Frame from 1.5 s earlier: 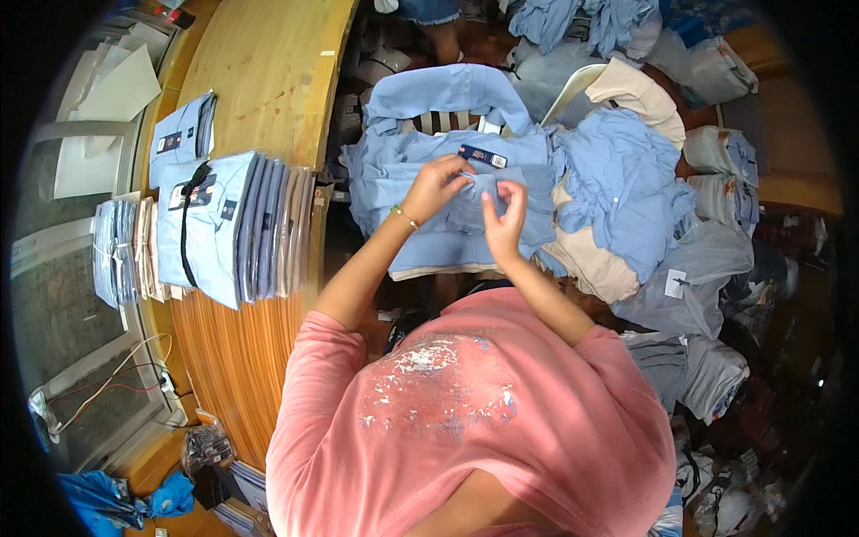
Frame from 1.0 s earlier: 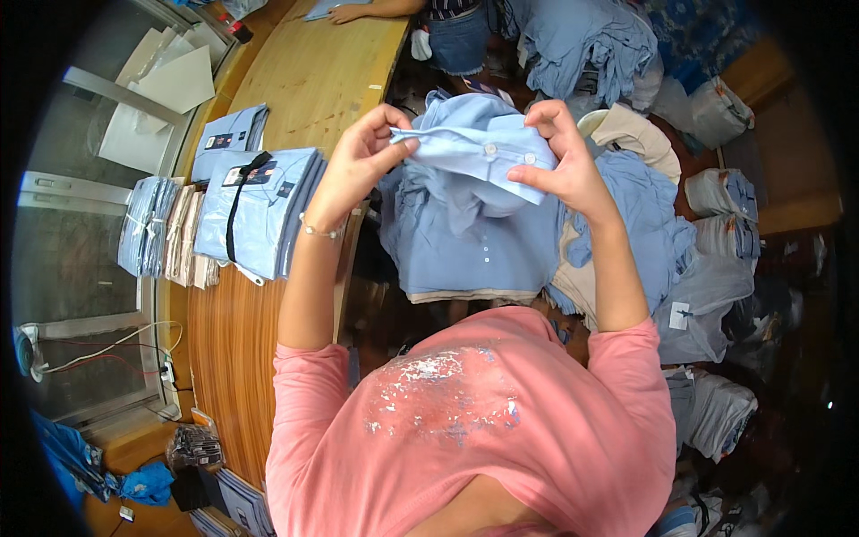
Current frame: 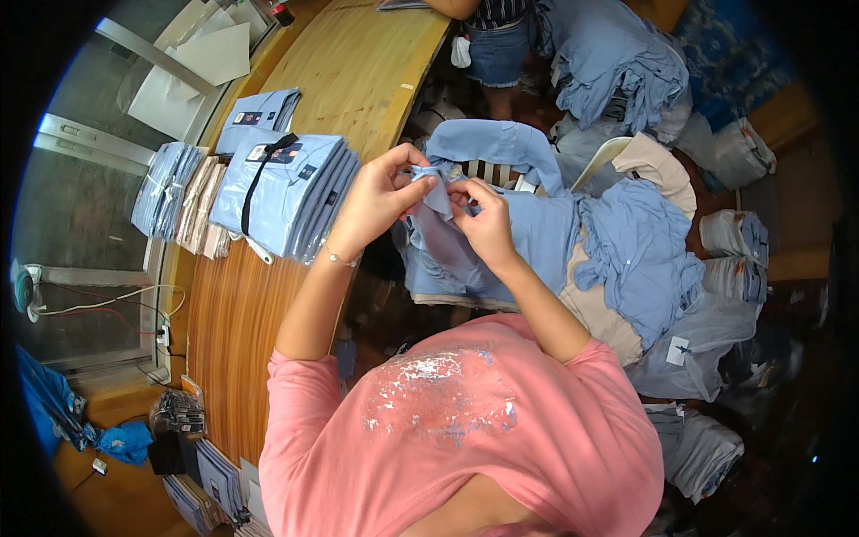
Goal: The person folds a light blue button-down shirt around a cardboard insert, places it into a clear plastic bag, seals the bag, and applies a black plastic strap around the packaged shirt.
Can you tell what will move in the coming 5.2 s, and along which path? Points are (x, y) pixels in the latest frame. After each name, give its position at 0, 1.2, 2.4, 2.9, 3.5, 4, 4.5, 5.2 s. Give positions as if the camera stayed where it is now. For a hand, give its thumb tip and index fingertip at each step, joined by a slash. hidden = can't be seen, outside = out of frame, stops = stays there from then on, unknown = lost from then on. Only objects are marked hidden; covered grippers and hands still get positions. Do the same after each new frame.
light blue button-down shirt: (443, 235) (474, 245) (496, 235) (496, 259) (521, 143) (491, 269) (361, 301) (263, 335)
left hand: (435, 180)/(426, 175) (446, 271)/(445, 263) (462, 258)/(447, 233) (460, 259)/(451, 254) (341, 42)/(332, 24) (416, 321)/(416, 317) (222, 322)/(208, 306) (184, 357)/(180, 351)
right hand: (447, 207)/(452, 195) (494, 272)/(497, 268) (599, 220)/(598, 221) (543, 296)/(547, 291) (778, 138)/(777, 135) (578, 330)/(577, 325) (723, 186)/(719, 170) (400, 55)/(402, 48)

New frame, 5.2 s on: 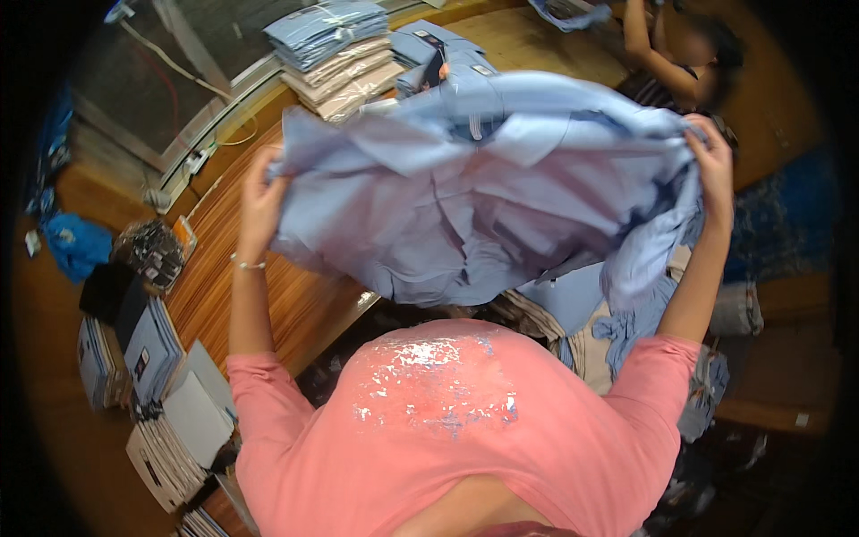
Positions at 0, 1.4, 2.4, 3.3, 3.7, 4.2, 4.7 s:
light blue button-down shirt: (476, 195) (255, 247) (281, 250) (266, 243) (235, 83) (235, 261) (271, 266)
left hand: (291, 164)/(288, 156) (101, 258)/(108, 257) (151, 272)/(152, 277) (117, 230)/(115, 230) (64, 175)/(67, 168) (186, 304)/(173, 304) (268, 364)/(248, 353)
right hand: (685, 129)/(683, 124) (394, 5)/(393, 19) (328, 66)/(332, 67) (362, 36)/(368, 36) unknown

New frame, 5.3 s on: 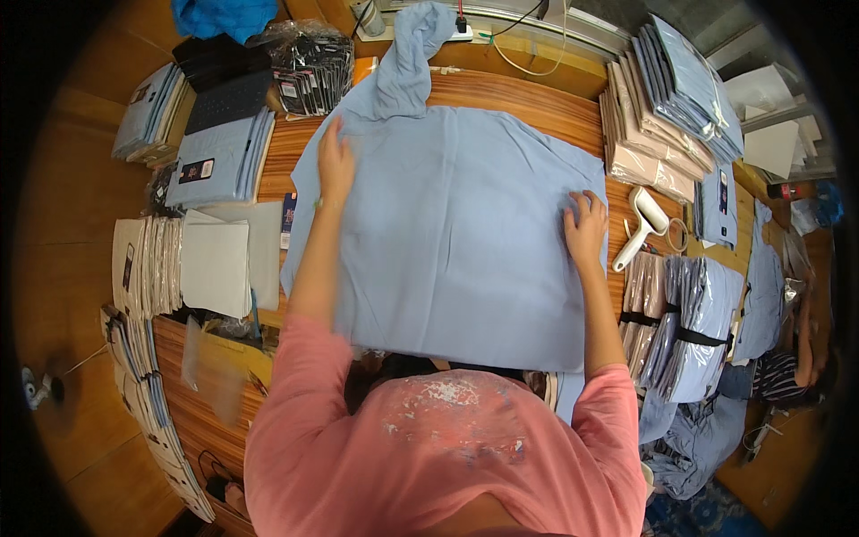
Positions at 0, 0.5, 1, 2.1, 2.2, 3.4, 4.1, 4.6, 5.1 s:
tan cardboard insert: hidden hidden hidden hidden hidden hidden (437, 254) (347, 243) (348, 244)
left hand: (348, 137)/(339, 115) (339, 216)/(337, 197) (328, 253)/(300, 238) (282, 275)/(265, 265) (278, 277)/(262, 268) (233, 272)/(227, 264) (314, 277)/(296, 257) (352, 289)/(341, 260) (358, 289)/(348, 263)
right hand: (564, 211)/(571, 194) (560, 243)/(574, 220) (574, 300)/(591, 280) (574, 311)/(594, 291) (574, 311)/(595, 291) (501, 288)/(510, 267) (499, 255)/(511, 232) (415, 240)/(426, 225) (411, 251)/(426, 216)

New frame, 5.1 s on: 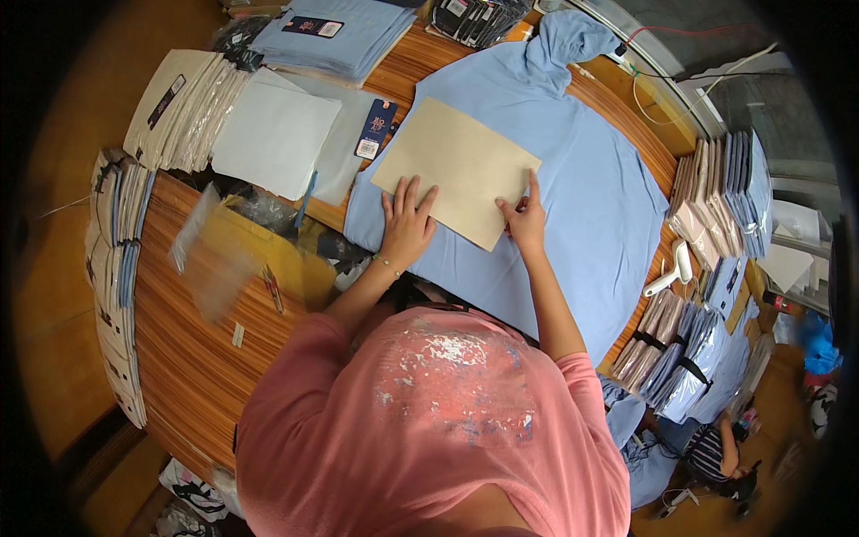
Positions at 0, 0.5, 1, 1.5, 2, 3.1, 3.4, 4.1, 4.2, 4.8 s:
light blue button-down shirt: (544, 201) (533, 203) (520, 206) (543, 192) (555, 195) (503, 197) (513, 191) (533, 217) (532, 219) (549, 209)
tan cardboard insert: (456, 170) (531, 172) stops
left hand: (430, 219)/(433, 189) (420, 280)/(419, 288) (407, 263)/(412, 255) (476, 191)/(471, 159) (511, 173)/(510, 161) (437, 175)/(432, 148) (429, 171)/(429, 144) (398, 200)/(407, 198) (381, 201)/(391, 199) (491, 121)/(489, 88)
right hand: (501, 204)/(522, 179) (538, 316)/(542, 320) (567, 365)/(566, 364) (649, 311)/(651, 304) (649, 273)/(646, 269) (529, 63)/(539, 64) (584, 72)/(580, 63) (591, 305)/(597, 293) (582, 312)/(587, 298) (629, 233)/(630, 232)

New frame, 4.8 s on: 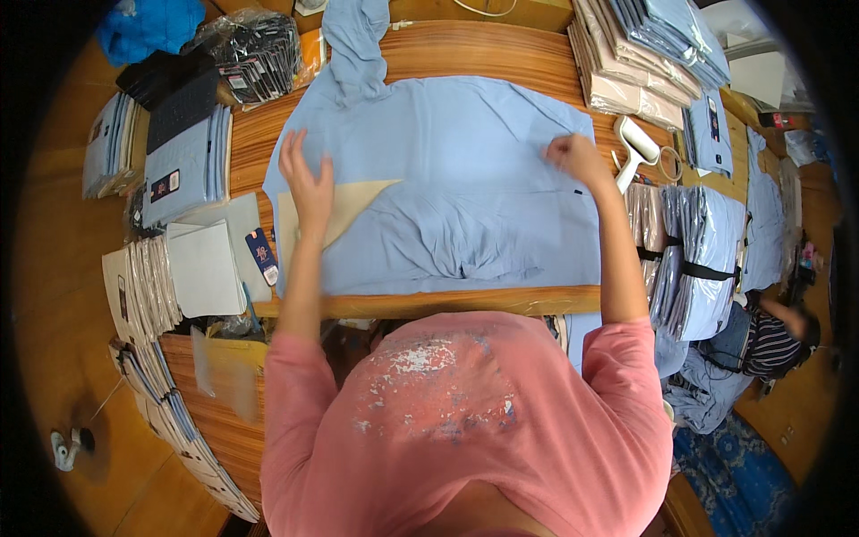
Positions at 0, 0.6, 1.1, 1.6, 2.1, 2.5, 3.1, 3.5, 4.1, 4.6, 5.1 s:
light blue button-down shirt: (436, 188) (432, 215) (420, 233) (383, 237) (392, 258) (428, 240) (416, 237) (413, 238) (431, 231) (431, 235) (448, 226)
left hand: (323, 154)/(298, 131) (265, 176)/(270, 171) (332, 297)/(319, 281) (305, 270)/(292, 250) (334, 206)/(337, 216) (299, 202)/(292, 191) (299, 202)/(299, 192) (286, 203)/(286, 196) (279, 189)/(284, 190) (304, 224)/(298, 212) (378, 226)/(373, 204)
right hand: (553, 147)/(556, 144) (639, 187)/(635, 177) (404, 188)/(401, 180) (327, 134)/(323, 121) (459, 238)/(464, 225) (546, 224)/(550, 215) (542, 238)/(543, 225) (539, 218)/(539, 203) (525, 211)/(530, 195) (579, 189)/(586, 176) (595, 206)/(614, 200)

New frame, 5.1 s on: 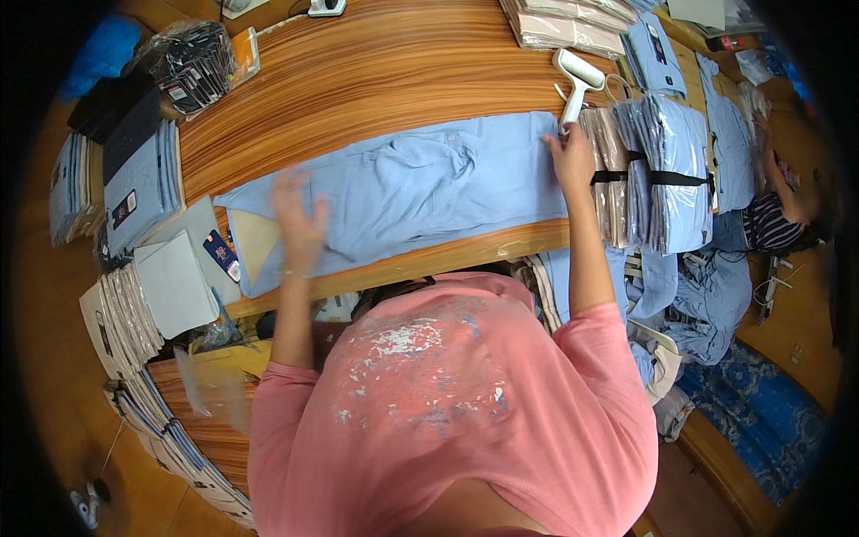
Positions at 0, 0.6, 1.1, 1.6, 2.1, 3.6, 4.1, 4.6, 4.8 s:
light blue button-down shirt: (403, 191) (406, 189) (370, 200) (361, 199) (339, 230) (334, 215) (297, 191) (379, 208) (382, 207)
left hand: (327, 196)/(318, 175) (457, 190)/(453, 162) (432, 180)/(426, 165) (479, 225)/(460, 184) (328, 267)/(343, 244) (253, 239)/(260, 245) (232, 224)/(216, 212) (340, 292)/(344, 278) (342, 266)/(338, 267)
right hand: (548, 141)/(567, 132) (549, 175)/(542, 159) (489, 186)/(475, 156) (494, 152)/(476, 132) (390, 165)/(370, 162) (308, 143)/(309, 125) (342, 104)/(334, 81) (479, 253)/(459, 246) (460, 236)/(458, 229)

